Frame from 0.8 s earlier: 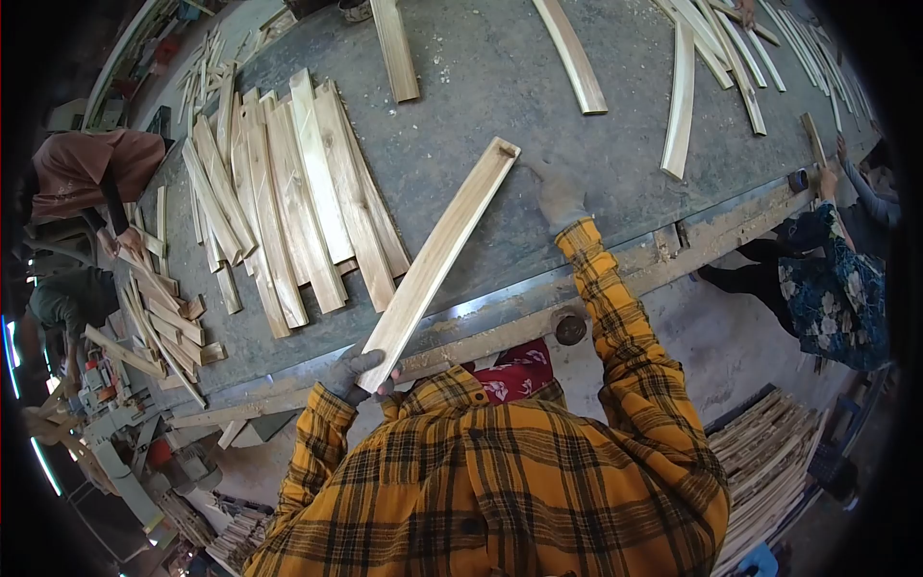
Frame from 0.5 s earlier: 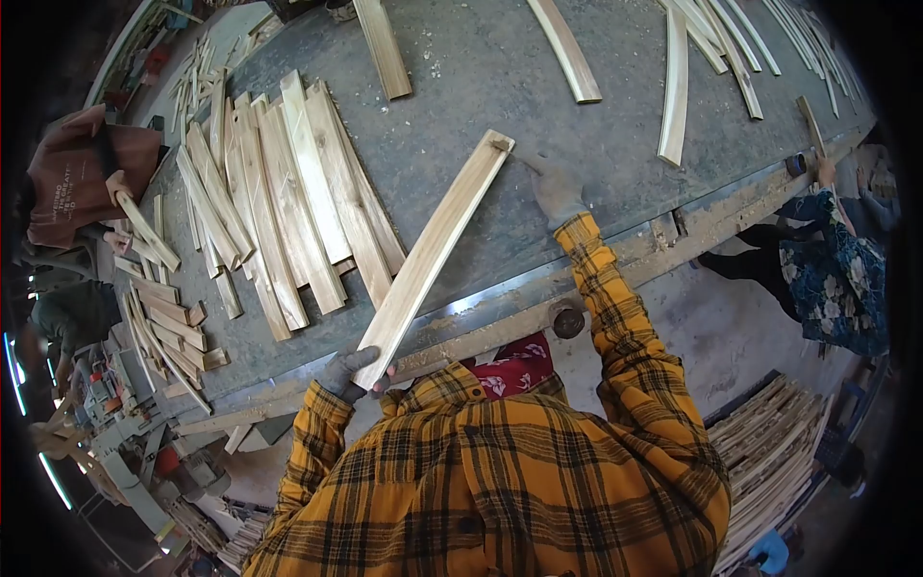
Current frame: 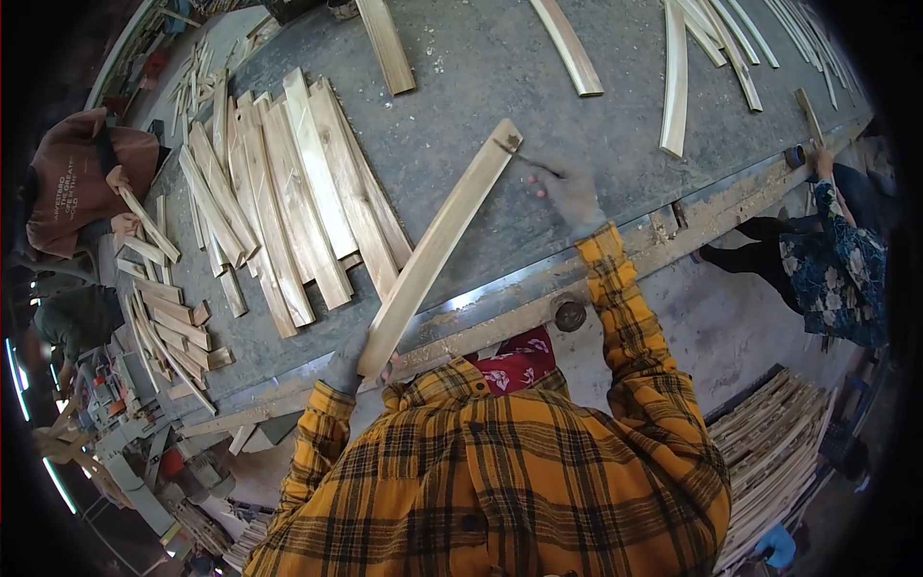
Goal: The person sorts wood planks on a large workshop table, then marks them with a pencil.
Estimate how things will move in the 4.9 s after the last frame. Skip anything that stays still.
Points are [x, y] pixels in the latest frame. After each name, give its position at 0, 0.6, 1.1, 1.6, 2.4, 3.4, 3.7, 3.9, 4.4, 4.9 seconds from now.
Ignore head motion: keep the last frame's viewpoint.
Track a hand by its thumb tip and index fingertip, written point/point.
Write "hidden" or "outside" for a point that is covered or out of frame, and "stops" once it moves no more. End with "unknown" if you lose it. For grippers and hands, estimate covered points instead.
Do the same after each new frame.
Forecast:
wooden plank with a dark knot near its end: [436, 245] [441, 256] [428, 271] [597, 55] [585, 54] stops
tan wooden plank with small knots: [352, 195] [352, 195] [352, 195] [352, 195] [384, 269] [365, 285] [357, 293] [342, 306] [333, 309] [328, 311]
thin dark knife-like marking tool: [531, 163] [484, 224] [551, 225] [637, 231] [420, 254] [384, 270] [383, 265] [435, 208] [425, 207] [426, 211]
left hand: [371, 331]/[388, 326] [382, 350]/[357, 298] [397, 346]/[354, 280] [561, 175]/[514, 130] [350, 336]/[383, 324] [343, 358]/[367, 340] [332, 367]/[355, 348] [310, 378]/[339, 365] [307, 376]/[332, 363] [310, 372]/[332, 348]
right hand: [535, 171]/[525, 154] [511, 245]/[501, 228] [465, 304]/[452, 285] [609, 253]/[616, 226] [441, 271]/[429, 253] [414, 279]/[399, 265] [409, 274]/[398, 263] [452, 225]/[443, 211] [457, 223]/[441, 209] [447, 222]/[436, 207]

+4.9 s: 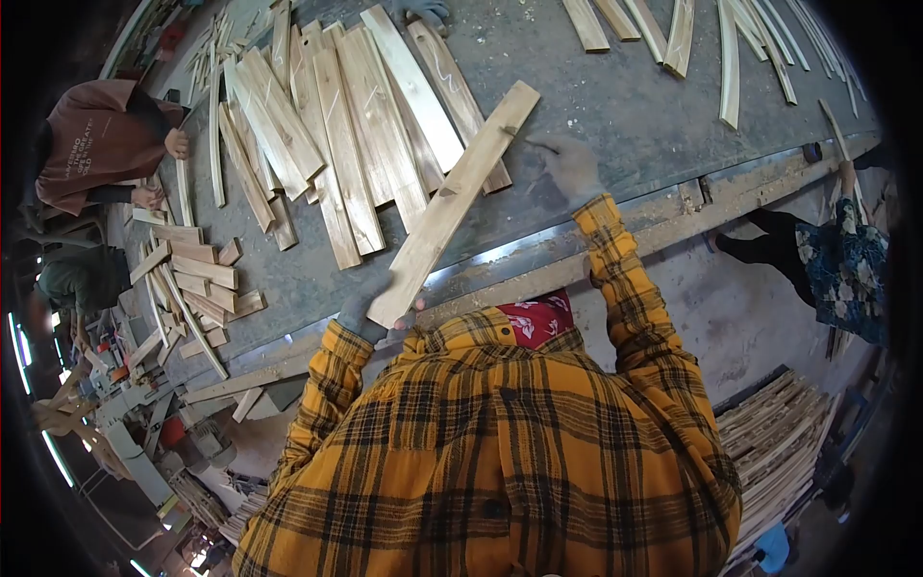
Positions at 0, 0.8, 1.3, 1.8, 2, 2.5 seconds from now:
tan wooden plank with small knots: [454, 199] [471, 189] [592, 63] outside stops
pale wide wooden plank: [414, 87] [414, 87] [414, 87] [386, 70] [393, 97] [390, 146]
thin dark knife-like marking tool: [525, 138] [577, 141] [620, 145] [543, 162] [526, 159] [496, 195]
left hand: [398, 284]/[417, 265] [419, 282]/[396, 238] [573, 139]/[545, 94] [451, 141]/[422, 120] [440, 160]/[440, 146] [459, 206]/[462, 176]
right hand: [545, 150]/[534, 136] [545, 146]/[542, 132] [626, 176]/[626, 158] [564, 189]/[559, 173] [531, 179]/[528, 165] [489, 216]/[485, 205]

